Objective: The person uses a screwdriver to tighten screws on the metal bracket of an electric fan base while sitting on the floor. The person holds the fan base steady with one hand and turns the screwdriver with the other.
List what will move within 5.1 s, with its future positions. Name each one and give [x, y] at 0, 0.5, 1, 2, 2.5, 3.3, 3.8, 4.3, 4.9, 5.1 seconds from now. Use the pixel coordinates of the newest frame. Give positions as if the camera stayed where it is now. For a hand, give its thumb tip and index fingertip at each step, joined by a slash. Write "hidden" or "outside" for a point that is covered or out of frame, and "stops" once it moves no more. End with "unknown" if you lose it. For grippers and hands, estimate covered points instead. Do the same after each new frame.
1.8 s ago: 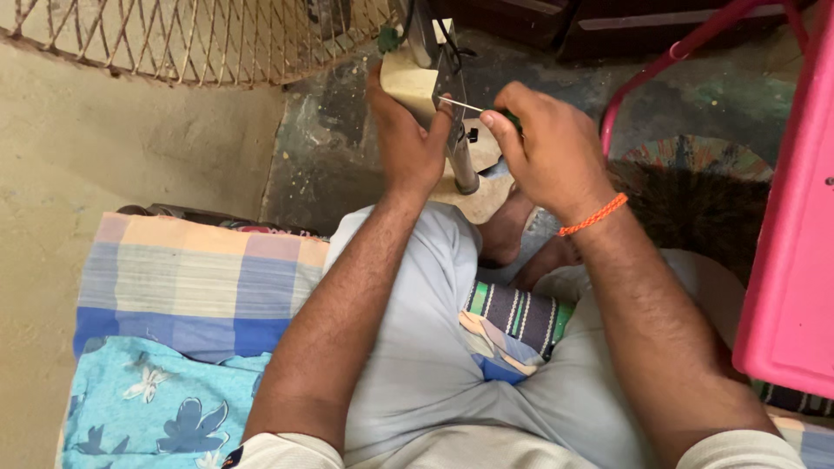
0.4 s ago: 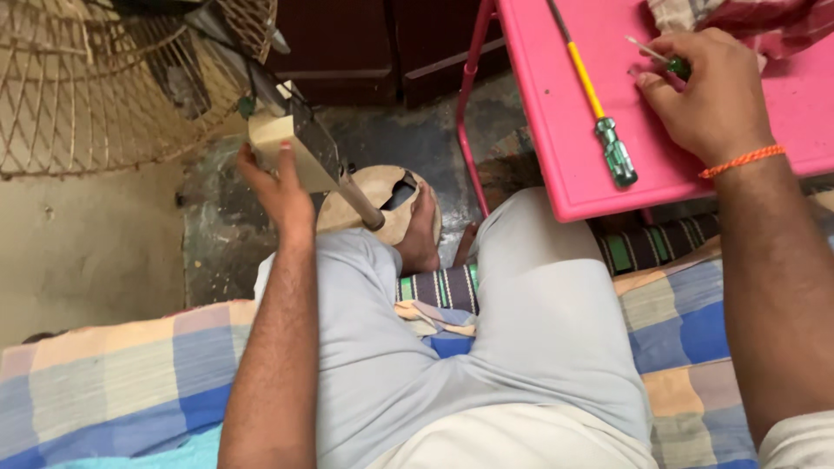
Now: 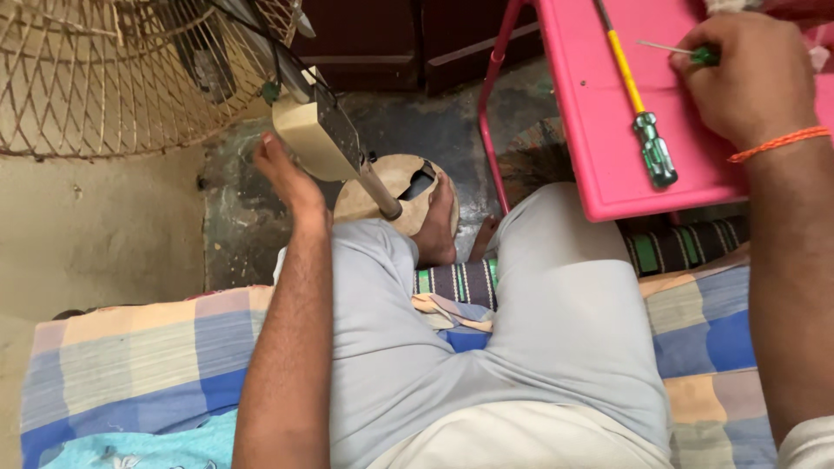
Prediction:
small green-handled screwdriver: [693, 53] [607, 155] [376, 150] [364, 155] [360, 152] [369, 149] [375, 159] stops
pedestal fan with cream switch box: [317, 133] [314, 142] [300, 139] stops
left hand: [268, 143]/[269, 137] [272, 143]/[274, 138] [282, 136]/[262, 135] [288, 141]/[265, 140] stops
right hand: [679, 63]/[691, 59] [529, 182]/[515, 171] [344, 166]/[343, 162] [339, 164]/[339, 160] [337, 164]/[338, 160] [363, 156]/[370, 146] [372, 163]/[369, 153] [370, 163]/[367, 154] [370, 163]/[367, 154] [363, 167]/[368, 158]

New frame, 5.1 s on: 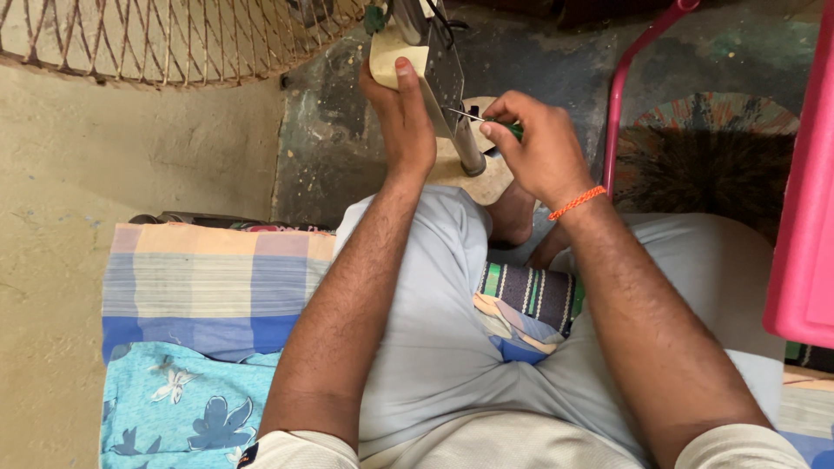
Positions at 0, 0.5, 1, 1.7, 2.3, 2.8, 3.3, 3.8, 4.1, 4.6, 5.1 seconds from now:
small green-handled screwdriver: [495, 122] [499, 113] [498, 111] [499, 112] [502, 111] [496, 118] [498, 116] [499, 108] [501, 105] [502, 106] [499, 112]
right hand: [484, 126]/[492, 115] [492, 117]/[500, 102] [492, 116]/[500, 102] [491, 109]/[498, 105] [488, 112]/[500, 104] [484, 119]/[501, 110] [485, 110]/[502, 111] [489, 119]/[491, 104] [490, 110]/[492, 101] [493, 111]/[503, 102] [492, 96]/[509, 110]

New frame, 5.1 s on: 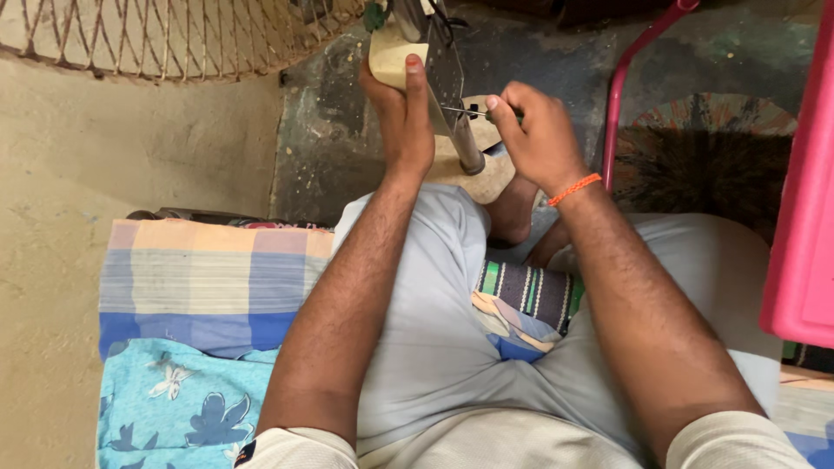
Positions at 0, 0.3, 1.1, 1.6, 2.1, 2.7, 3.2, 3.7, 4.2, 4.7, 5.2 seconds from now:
right hand: [488, 97]/[505, 111] [497, 107]/[507, 103] [494, 105]/[501, 101] [493, 106]/[501, 102] [493, 104]/[501, 101] [492, 105]/[502, 101] [492, 106]/[501, 103] [484, 114]/[501, 116] [487, 109]/[496, 107] stops

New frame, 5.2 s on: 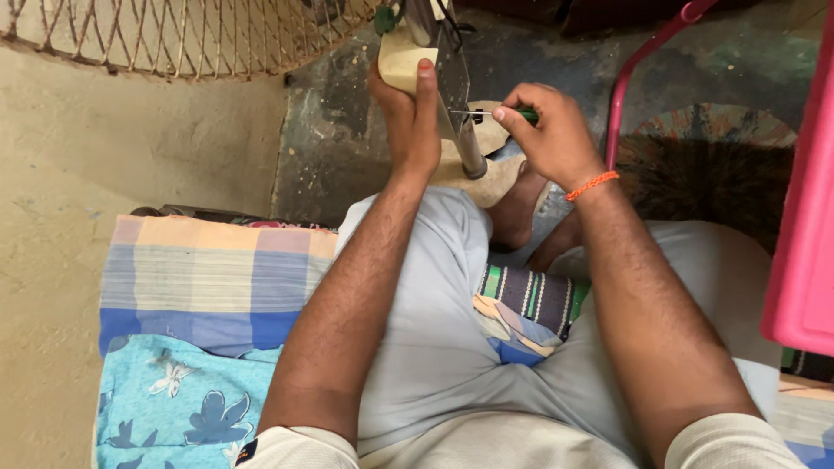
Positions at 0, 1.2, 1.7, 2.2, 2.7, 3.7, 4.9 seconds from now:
left hand: [425, 71]/[382, 53] [424, 71]/[381, 55] [427, 72]/[385, 52] [428, 72]/[385, 53] [426, 71]/[386, 53] [425, 70]/[383, 50] [462, 91]/[383, 40]
right hand: [498, 113]/[509, 111] [491, 113]/[501, 132] [497, 119]/[510, 115] [497, 117]/[512, 113] [493, 110]/[508, 122] [492, 107]/[498, 122] [512, 119]/[509, 111]

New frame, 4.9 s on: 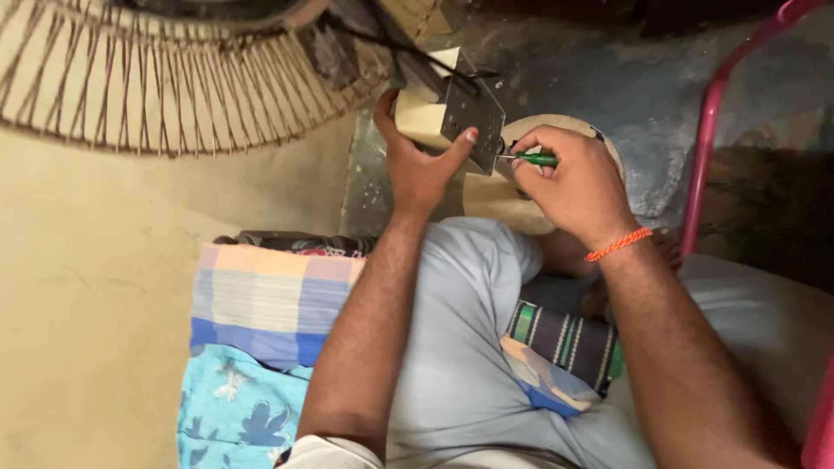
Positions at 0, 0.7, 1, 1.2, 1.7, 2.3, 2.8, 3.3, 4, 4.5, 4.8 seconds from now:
small green-handled screwdriver: [526, 158] [516, 149] [515, 150] [512, 150] [507, 153] [502, 156] [522, 148] [514, 152] stops
left hand: [470, 136]/[393, 91] [445, 134]/[376, 90] [446, 132]/[379, 88] stops
right hand: [518, 165]/[518, 156] [511, 157]/[511, 145] [511, 158]/[511, 146] [510, 160]/[512, 145] [499, 160]/[504, 144] [504, 151]/[509, 159] [512, 151]/[526, 145] stops

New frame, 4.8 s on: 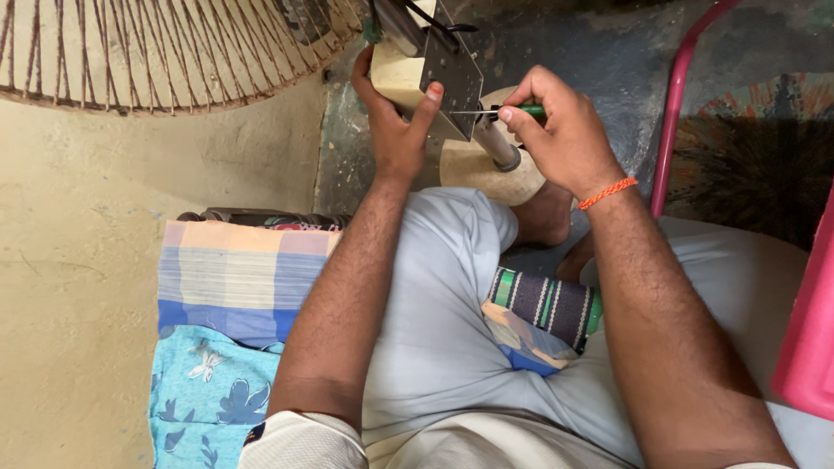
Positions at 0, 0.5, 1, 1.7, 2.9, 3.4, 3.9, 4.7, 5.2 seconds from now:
right hand: [505, 111]/[517, 108] [497, 112]/[513, 109] [498, 113]/[512, 114] [504, 113]/[523, 124] [500, 129]/[517, 123] [500, 123]/[520, 119] [500, 122]/[517, 110] [494, 111]/[515, 120] [498, 118]/[518, 110]

